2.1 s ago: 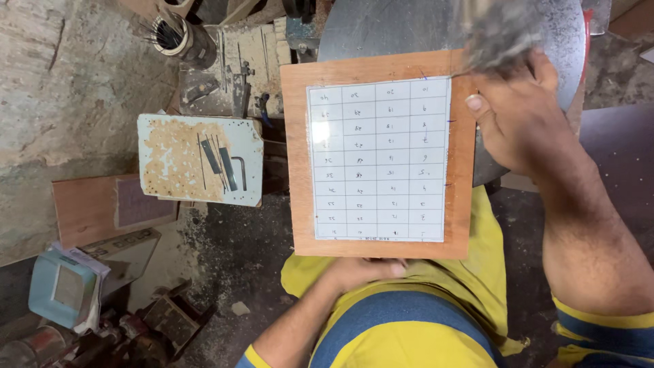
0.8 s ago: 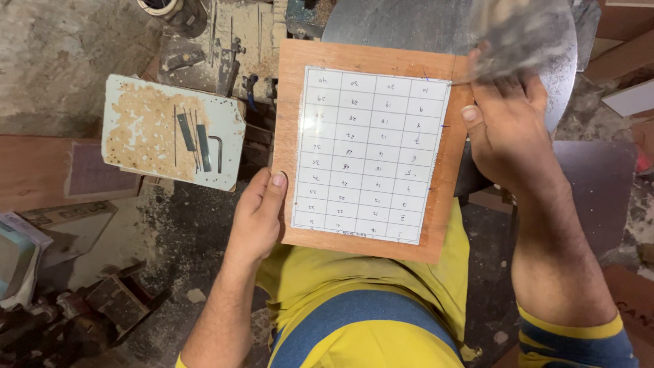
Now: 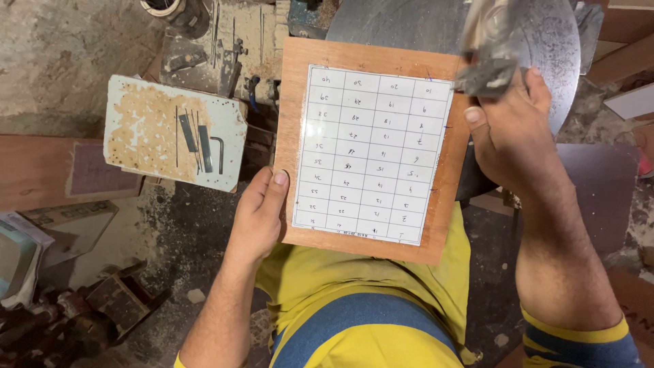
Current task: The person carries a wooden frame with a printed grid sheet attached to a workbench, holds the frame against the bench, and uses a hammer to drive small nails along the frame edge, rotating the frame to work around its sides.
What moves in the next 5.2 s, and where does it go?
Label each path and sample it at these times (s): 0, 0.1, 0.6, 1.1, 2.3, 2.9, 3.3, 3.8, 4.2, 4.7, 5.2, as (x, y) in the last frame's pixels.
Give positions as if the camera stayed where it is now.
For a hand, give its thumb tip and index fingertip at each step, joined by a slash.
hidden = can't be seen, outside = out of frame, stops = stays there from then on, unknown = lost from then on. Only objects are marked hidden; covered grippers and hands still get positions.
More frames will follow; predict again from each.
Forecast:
right hand: (475, 106)/(472, 72) (475, 107)/(473, 70) (472, 105)/(473, 62) (470, 105)/(467, 68) (471, 102)/(472, 64) (472, 102)/(468, 60) (471, 107)/(464, 76) (475, 109)/(465, 69) (473, 116)/(458, 99) (475, 114)/(466, 64) (466, 116)/(466, 77)

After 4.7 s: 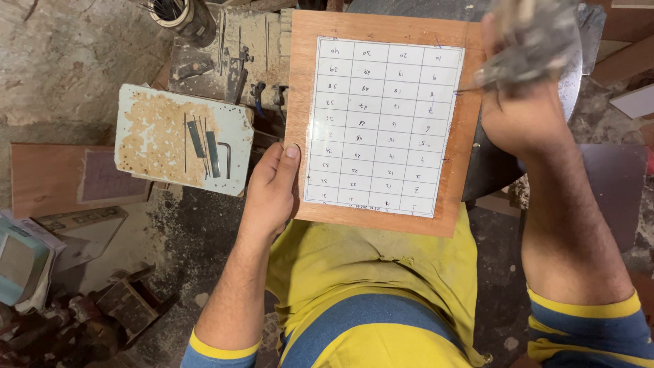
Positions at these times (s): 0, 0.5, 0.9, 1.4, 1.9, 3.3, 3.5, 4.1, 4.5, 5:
left hand: (292, 148)/(307, 155) (291, 150)/(306, 154) (291, 152)/(305, 157) (290, 152)/(305, 159) (289, 153)/(305, 159) (299, 179)/(305, 177) stops
right hand: (490, 84)/(480, 33) (481, 87)/(480, 47) (487, 97)/(480, 53) (475, 98)/(504, 32) (474, 101)/(472, 86) (482, 95)/(483, 80) (484, 99)/(480, 89) (459, 102)/(495, 39) (462, 108)/(484, 60) (467, 102)/(485, 81)

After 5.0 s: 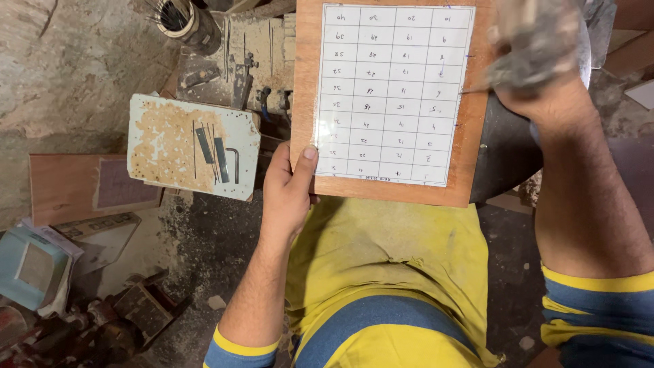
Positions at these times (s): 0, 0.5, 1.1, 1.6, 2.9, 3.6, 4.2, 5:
right hand: (479, 66)/(498, 43) (489, 49)/(509, 28) (537, 8)/(534, 7) (480, 84)/(496, 39) (456, 178)/(457, 97) (471, 189)/(469, 111) (467, 189)/(475, 89) (467, 193)/(475, 111)

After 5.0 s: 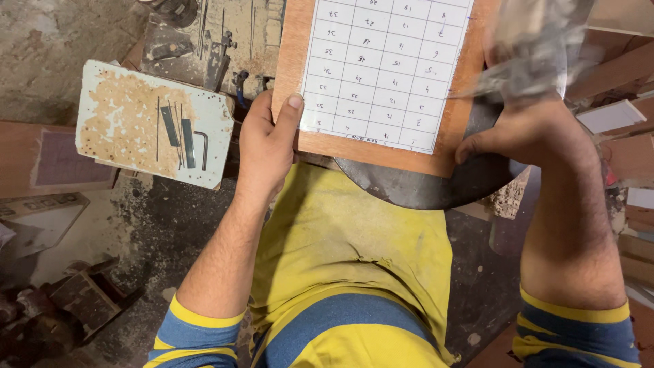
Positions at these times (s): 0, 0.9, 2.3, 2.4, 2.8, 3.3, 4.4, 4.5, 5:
right hand: (455, 157)/(470, 71) (462, 157)/(462, 99) (464, 150)/(472, 88) (464, 153)/(478, 73) (460, 157)/(488, 54) (464, 158)/(466, 109) (480, 124)/(487, 101) (474, 131)/(479, 109) (463, 142)/(470, 100)

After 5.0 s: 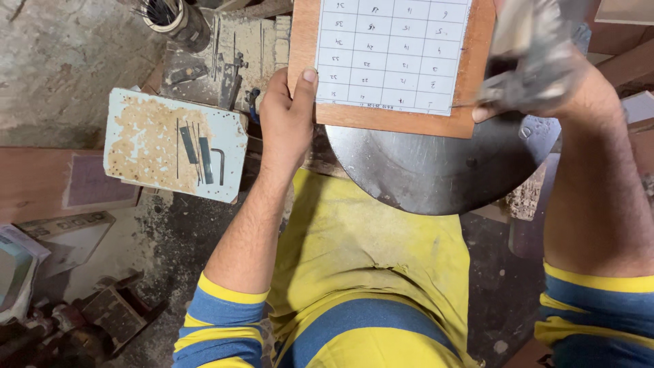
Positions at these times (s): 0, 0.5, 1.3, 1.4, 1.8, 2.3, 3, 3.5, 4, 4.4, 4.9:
wooden board with printed grid sheet: (393, 10) (392, 6) (393, 12) (393, 12) (383, 34) (361, 70) (368, 151) (352, 150) stops
left hand: (308, 73)/(307, 74) (307, 73)/(307, 76) (295, 77)/(310, 77) (297, 81)/(312, 84) (303, 108)/(313, 114) (321, 170)/(324, 170) (285, 177)/(302, 174) (270, 182)/(277, 178) (282, 186)/(279, 177) stops
right hand: (479, 101)/(484, 58) (473, 134)/(482, 121) (440, 168)/(475, 122) (441, 169)/(475, 123) (448, 168)/(478, 122) (465, 150)/(488, 107) (478, 111)/(475, 73) (452, 127)/(454, 89) (443, 144)/(449, 91) (447, 174)/(452, 95) (450, 171)/(459, 76)

